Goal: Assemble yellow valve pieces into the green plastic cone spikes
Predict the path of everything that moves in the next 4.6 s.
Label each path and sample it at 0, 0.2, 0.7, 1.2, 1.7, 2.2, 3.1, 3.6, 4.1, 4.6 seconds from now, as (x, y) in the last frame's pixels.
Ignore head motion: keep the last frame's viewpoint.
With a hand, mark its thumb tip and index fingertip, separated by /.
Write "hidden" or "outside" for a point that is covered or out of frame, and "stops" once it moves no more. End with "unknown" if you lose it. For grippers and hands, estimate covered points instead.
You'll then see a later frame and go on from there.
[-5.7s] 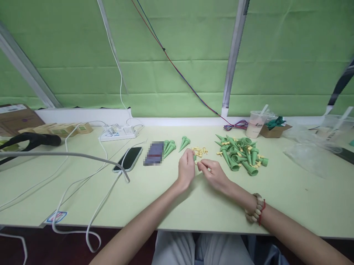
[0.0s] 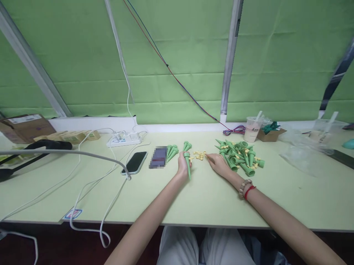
small yellow valve pin: (206, 155) (206, 158) (202, 155) (203, 158) (202, 157) (198, 164) (200, 161) (201, 157) (201, 161) (198, 169)
left hand: (184, 151)/(189, 154) (185, 150)/(189, 153) (185, 150)/(189, 153) (189, 151)/(193, 155) (189, 152)/(194, 155) (189, 153)/(194, 157) (190, 153)/(193, 156) (191, 145)/(196, 154) (180, 147)/(192, 153) (177, 148)/(189, 153)
right hand: (209, 159)/(204, 156) (207, 162)/(205, 159) (203, 157)/(201, 156) (201, 160)/(201, 157) (204, 155)/(197, 158) (198, 168)/(199, 170) (200, 162)/(201, 155) (202, 159)/(200, 156) (201, 160)/(198, 162) (198, 168)/(194, 174)

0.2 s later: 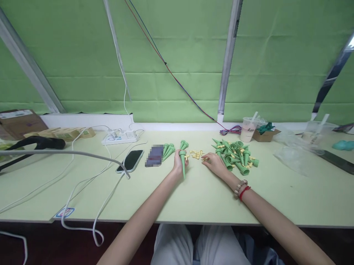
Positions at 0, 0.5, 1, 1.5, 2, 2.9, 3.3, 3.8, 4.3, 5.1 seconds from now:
small yellow valve pin: (203, 158) (198, 155) (199, 157) (198, 156) (194, 163) (196, 160) (197, 157) (198, 160) (194, 168) (197, 159)
left hand: (182, 150)/(185, 153) (182, 150)/(185, 153) (185, 151)/(189, 154) (185, 151)/(190, 154) (186, 152)/(191, 156) (187, 153)/(190, 156) (188, 144)/(193, 153) (177, 147)/(189, 153) (174, 147)/(186, 153) (188, 151)/(191, 155)
right hand: (204, 162)/(202, 159) (199, 156)/(198, 155) (197, 159)/(197, 156) (200, 154)/(194, 158) (194, 167)/(195, 169) (197, 161)/(197, 155) (198, 158)/(197, 156) (197, 160)/(194, 162) (194, 168)/(190, 174) (197, 161)/(198, 159)

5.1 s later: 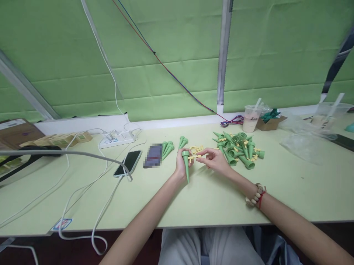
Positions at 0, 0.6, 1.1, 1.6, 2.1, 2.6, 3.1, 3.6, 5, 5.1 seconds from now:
green plastic cone spike: (186, 163) (190, 163) (193, 160) (193, 159) (193, 159) (192, 159) (192, 160) (195, 160) (198, 157) (205, 147)
yellow valve piece: (190, 158) (193, 162) (196, 164) (195, 163) (196, 161) (195, 162) (196, 163) (197, 164) hidden hidden
small yellow valve pin: (196, 157) (197, 162) (199, 166) (198, 163) (199, 162) (198, 163) (198, 163) (199, 164) hidden hidden
left hand: (186, 148)/(189, 153) (188, 151)/(193, 157) (190, 153)/(196, 158) unknown
right hand: (196, 159)/(197, 157) (195, 164)/(196, 162) (196, 159)/(202, 177) (197, 157)/(200, 175) (198, 157)/(198, 169) (197, 160)/(201, 170) (197, 159)/(201, 171) (197, 158)/(202, 170) (200, 151)/(199, 146) (209, 142)/(208, 137)

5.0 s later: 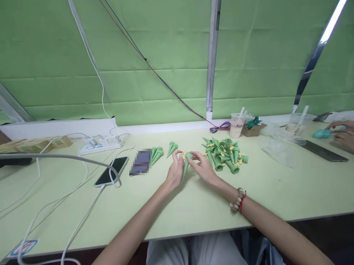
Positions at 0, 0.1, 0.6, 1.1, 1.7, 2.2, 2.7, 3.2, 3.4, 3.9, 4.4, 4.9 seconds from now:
green plastic cone spike: (186, 164) (194, 154) (228, 138) (233, 139) hidden hidden hidden hidden hidden hidden hidden hidden
green plastic cone spike: (171, 149) (171, 149) (171, 149) (171, 149) (171, 149) (172, 146) (174, 157) (175, 157) (175, 157) (176, 157) (174, 164) (173, 164)
right hand: (189, 158)/(188, 153) (197, 149)/(197, 144) (227, 137)/(227, 129) (230, 140)/(230, 134) (241, 136)/(238, 135) (219, 141)/(215, 141) (200, 156)/(194, 155) (196, 161)/(190, 154) (190, 166)/(185, 159) (191, 166)/(186, 157) (190, 164)/(186, 158) (189, 164)/(190, 151)

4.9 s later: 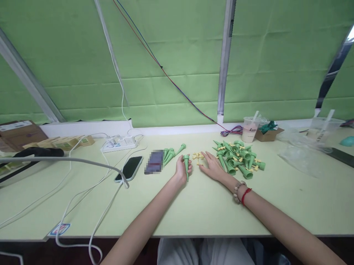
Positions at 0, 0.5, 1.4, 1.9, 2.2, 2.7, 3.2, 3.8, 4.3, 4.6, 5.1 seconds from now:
yellow valve piece: hidden hidden (206, 161) (203, 163) (202, 162) (202, 159) (200, 156) (199, 160) (198, 160) (197, 162) (197, 166)
left hand: (184, 155)/(189, 155) (186, 156)/(191, 156) (190, 152)/(193, 150) (188, 149)/(192, 152) (187, 149)/(194, 154) (187, 149)/(196, 153) (189, 152)/(197, 153) (191, 150)/(197, 155) (192, 151)/(196, 153) (191, 151)/(196, 152) (194, 154)/(196, 157)
right hand: (200, 165)/(201, 153) (203, 162)/(200, 156) (205, 162)/(204, 161) (201, 163)/(201, 162) (201, 162)/(200, 161) (203, 156)/(201, 164) (201, 159)/(199, 156) (201, 159)/(197, 159) (200, 161)/(197, 160) (199, 163)/(197, 163) (197, 167)/(198, 169)

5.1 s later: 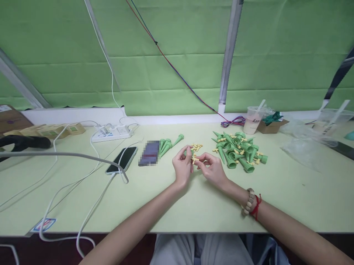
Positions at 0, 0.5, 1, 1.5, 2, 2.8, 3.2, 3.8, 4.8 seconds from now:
green plastic cone spike: (188, 155) (187, 154) (191, 155) (189, 159) (191, 161) (191, 161) (194, 158) (192, 156) (188, 160)
left hand: (191, 147)/(194, 150) (192, 143)/(194, 144) (197, 151)/(198, 149) (190, 143)/(200, 147) (191, 148)/(201, 155) (189, 149)/(198, 153) (190, 152)/(198, 156) (196, 152)/(201, 158) (186, 148)/(193, 151)
right hand: (195, 160)/(196, 163) (194, 161)/(194, 159) (196, 155)/(200, 168) (196, 161)/(195, 162) (197, 163)/(196, 169) (196, 161)/(199, 168) (194, 159)/(201, 171) (194, 157)/(199, 167) (199, 150)/(205, 162)

